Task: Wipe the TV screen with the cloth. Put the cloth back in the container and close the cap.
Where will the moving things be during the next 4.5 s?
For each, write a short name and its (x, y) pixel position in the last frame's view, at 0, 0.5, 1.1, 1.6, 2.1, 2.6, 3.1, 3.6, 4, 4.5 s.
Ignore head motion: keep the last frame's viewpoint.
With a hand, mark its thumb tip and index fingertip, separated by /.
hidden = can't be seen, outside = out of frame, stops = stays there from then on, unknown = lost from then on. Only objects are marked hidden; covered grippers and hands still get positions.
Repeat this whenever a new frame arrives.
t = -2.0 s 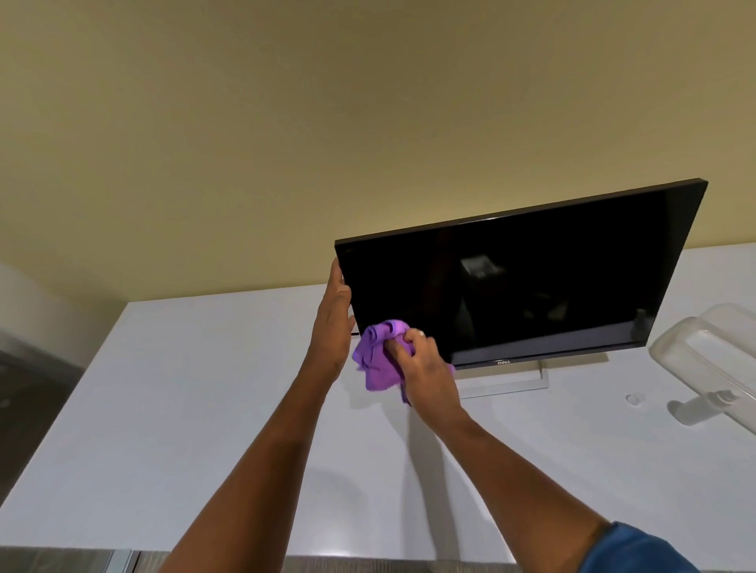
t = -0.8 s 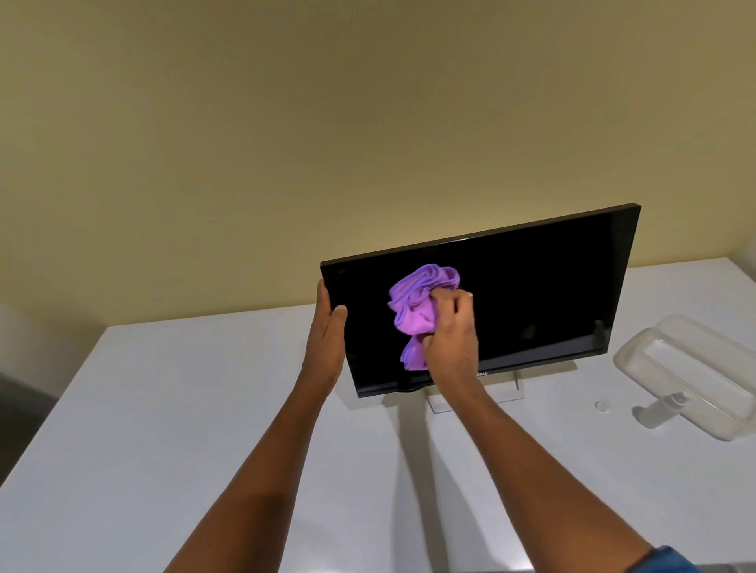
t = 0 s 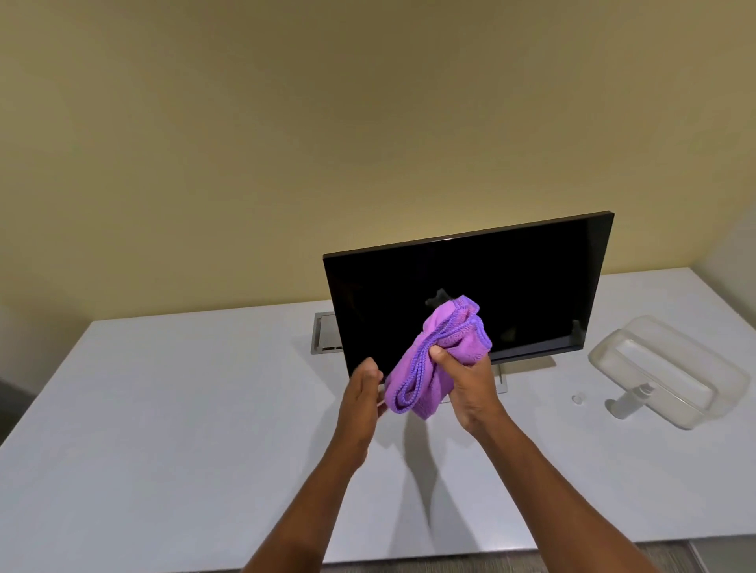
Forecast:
purple cloth: (435, 354) (507, 360) (637, 350) (686, 324) (672, 324) (660, 332) (659, 341) (683, 324) (663, 329) (669, 328)
clear plastic container: (669, 370) (669, 370) (669, 370) (669, 370) (669, 370) (669, 370) (669, 370) (685, 359) (674, 357) (690, 353)
left hand: (373, 364)/(385, 361) (466, 371)/(457, 359) (598, 356)/(587, 351) (652, 335)/(630, 325) (648, 333)/(627, 327) (631, 346)/(619, 343) (623, 331)/(610, 330) (667, 321)/(663, 322) (648, 363)/(647, 355) (649, 336)/(648, 336)
right hand: (430, 350)/(437, 331) (555, 333)/(520, 327) (669, 338)/(667, 328) (705, 313)/(714, 300) (691, 321)/(694, 315) (690, 344)/(689, 337) (689, 352)/(692, 352) (678, 347)/(662, 331) (677, 332)/(671, 332) (680, 346)/(665, 332)

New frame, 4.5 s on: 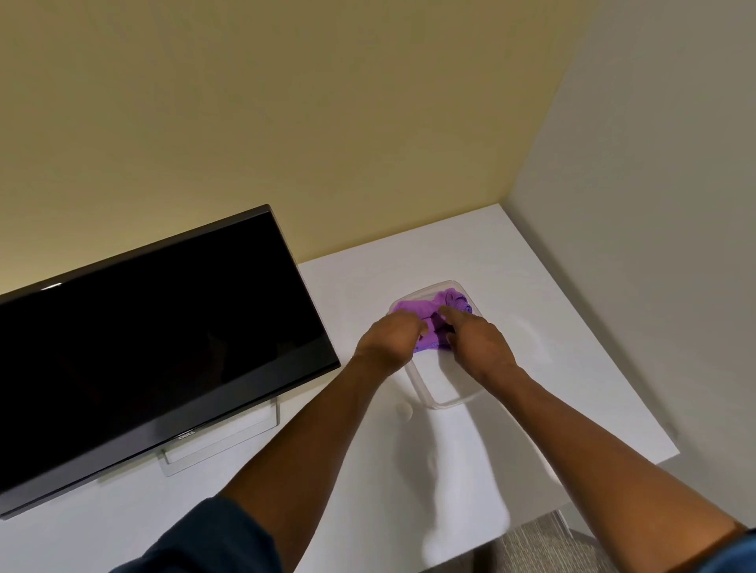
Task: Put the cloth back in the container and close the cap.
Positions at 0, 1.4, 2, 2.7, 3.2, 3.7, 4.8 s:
small white spray bottle: (404, 411) (401, 412) (394, 397) (371, 372) (376, 376) (375, 374) (469, 350)
small clear bottle cap: hidden (358, 417) (363, 386) (363, 368) (368, 371) (370, 372) (473, 340)
left hand: (415, 330)/(421, 324) (355, 426)/(357, 418) (368, 388)/(362, 374) (357, 375)/(371, 343) (363, 389)/(375, 341) (375, 391)/(375, 343) (444, 367)/(459, 342)
right hand: (450, 333)/(440, 314) (391, 423)/(392, 409) (377, 414)/(387, 404) (348, 397)/(363, 369) (356, 400)/(364, 370) (353, 380)/(363, 389) (450, 367)/(464, 361)

